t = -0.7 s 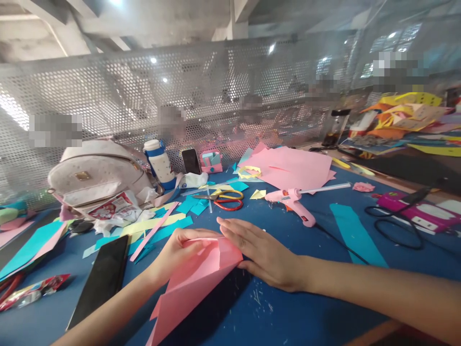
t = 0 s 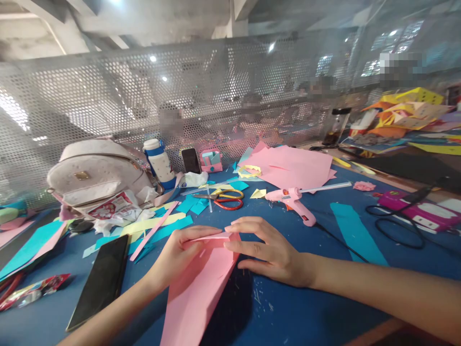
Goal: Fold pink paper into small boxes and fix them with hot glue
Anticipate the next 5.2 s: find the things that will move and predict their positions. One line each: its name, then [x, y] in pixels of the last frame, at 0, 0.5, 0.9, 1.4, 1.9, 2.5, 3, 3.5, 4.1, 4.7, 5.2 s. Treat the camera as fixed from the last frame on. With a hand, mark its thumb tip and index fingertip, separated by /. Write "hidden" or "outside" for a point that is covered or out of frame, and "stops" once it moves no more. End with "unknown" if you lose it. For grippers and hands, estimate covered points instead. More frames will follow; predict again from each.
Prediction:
pink folded paper box: [202, 284] [213, 277] [209, 242] [214, 221] [194, 247] [206, 222] [199, 219] [202, 218] [209, 228] [211, 236] [210, 235]
left hand: [205, 241]/[221, 234] [202, 235]/[215, 219] [172, 254]/[204, 205] [199, 225]/[205, 211] [192, 232]/[212, 231] [197, 227]/[207, 210] [191, 221]/[192, 209] [196, 224]/[196, 214] unknown
right hand: [242, 263]/[225, 247] [245, 246]/[242, 246] [251, 226]/[246, 223] [243, 234]/[238, 227] [217, 257]/[203, 240] [234, 227]/[230, 231] [228, 227]/[227, 208] [228, 229]/[222, 214] [229, 226]/[228, 223] [234, 233]/[239, 239] [226, 244]/[247, 256]

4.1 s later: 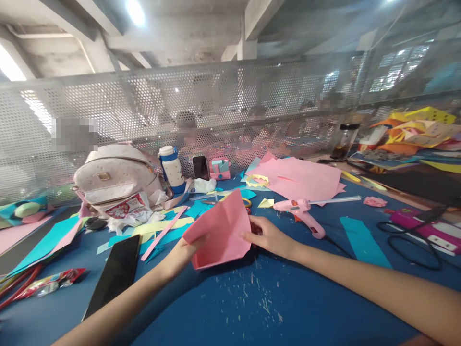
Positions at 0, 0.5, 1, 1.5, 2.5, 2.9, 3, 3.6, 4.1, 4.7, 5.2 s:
pink folded paper box: [220, 233] [222, 241] [220, 240] [221, 243] [217, 251] [216, 255] [215, 253] [214, 246] [215, 254] stops
right hand: [240, 232]/[238, 229] [243, 240]/[249, 246] [236, 249]/[256, 263] [238, 249]/[260, 255] [239, 247]/[244, 249] [238, 244]/[242, 247] [238, 243]/[242, 246] [238, 238]/[242, 241] [231, 248]/[230, 249] [229, 251]/[222, 253] [226, 249]/[223, 229]

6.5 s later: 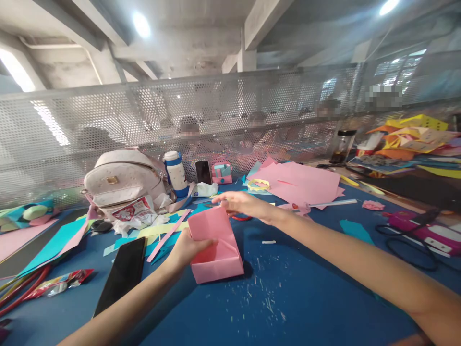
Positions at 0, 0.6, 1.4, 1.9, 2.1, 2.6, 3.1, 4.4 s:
pink folded paper box: [216, 245] [215, 243] [213, 248] [211, 240] [214, 251] [212, 249] [212, 258] [211, 244]
left hand: [220, 239]/[215, 232] [210, 222]/[207, 233] [206, 219]/[204, 224] [199, 221]/[199, 226] [202, 226]/[206, 230] [207, 225]/[207, 214] [217, 235]/[209, 237] [215, 239]/[211, 226]
right hand: [218, 208]/[213, 205] [213, 224]/[226, 226] [212, 249]/[228, 240] [221, 247]/[218, 232] [222, 244]/[226, 240] [217, 246]/[234, 238] [213, 247]/[215, 241] [212, 241]/[211, 226]

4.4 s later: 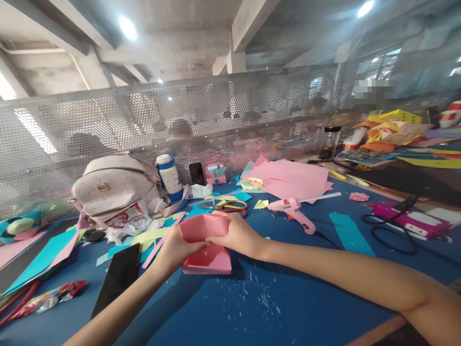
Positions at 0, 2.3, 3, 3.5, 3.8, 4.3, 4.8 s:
pink folded paper box: [205, 244] [191, 240] [202, 233] [206, 241] [208, 246] [211, 257] [210, 248]
left hand: [209, 240]/[205, 227] [199, 237]/[197, 227] [201, 229]/[202, 222] [181, 209]/[202, 212] [197, 240]/[198, 231] [205, 235]/[217, 238] [210, 243]/[205, 203]
right hand: [205, 241]/[204, 227] [205, 244]/[211, 249] [219, 229]/[213, 219] unknown

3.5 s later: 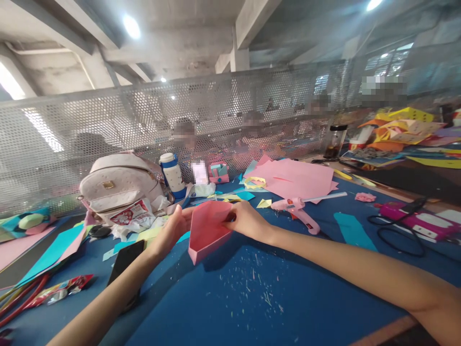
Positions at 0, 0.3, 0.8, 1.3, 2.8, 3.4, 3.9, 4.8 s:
pink folded paper box: [209, 239] [212, 244] [215, 255] [213, 246] [212, 207] [211, 211] [211, 219] [209, 226]
left hand: [185, 207]/[206, 210] [200, 237]/[201, 229] [209, 233]/[221, 236] [214, 241]/[209, 202] [212, 230]/[212, 224] [207, 229]/[210, 228] [202, 221]/[217, 234] [210, 230]/[207, 211]

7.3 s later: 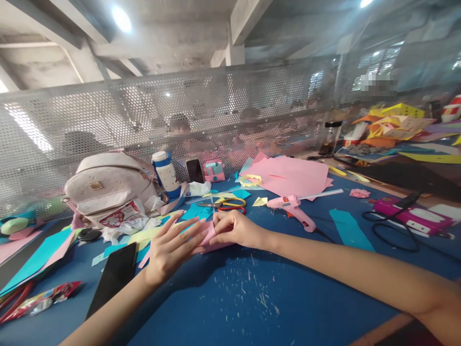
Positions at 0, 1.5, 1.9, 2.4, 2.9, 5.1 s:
pink folded paper box: [212, 237] [214, 235] [213, 236] [213, 236] [214, 236] [224, 235]
pink hot glue gun: [292, 207] [292, 207] [292, 207] [292, 207] [292, 207] [248, 216]
left hand: [200, 249]/[207, 234] [202, 235]/[202, 215] [202, 241]/[207, 219] [204, 243]/[208, 222] [207, 241]/[205, 215] [213, 244]/[212, 225]
right hand: [209, 244]/[213, 246] [212, 231]/[217, 228] [215, 230]/[218, 227] [214, 230]/[217, 228] [214, 231]/[218, 228] [242, 225]/[250, 225]

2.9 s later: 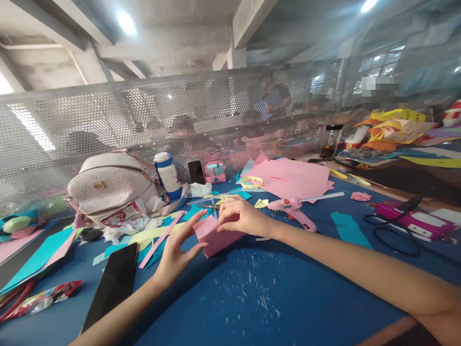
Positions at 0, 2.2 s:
pink folded paper box: [215, 236] [224, 236]
pink hot glue gun: [292, 209] [248, 216]
left hand: [208, 242]/[206, 216] [214, 245]/[213, 226]
right hand: [215, 231]/[219, 229] [243, 227]/[251, 227]

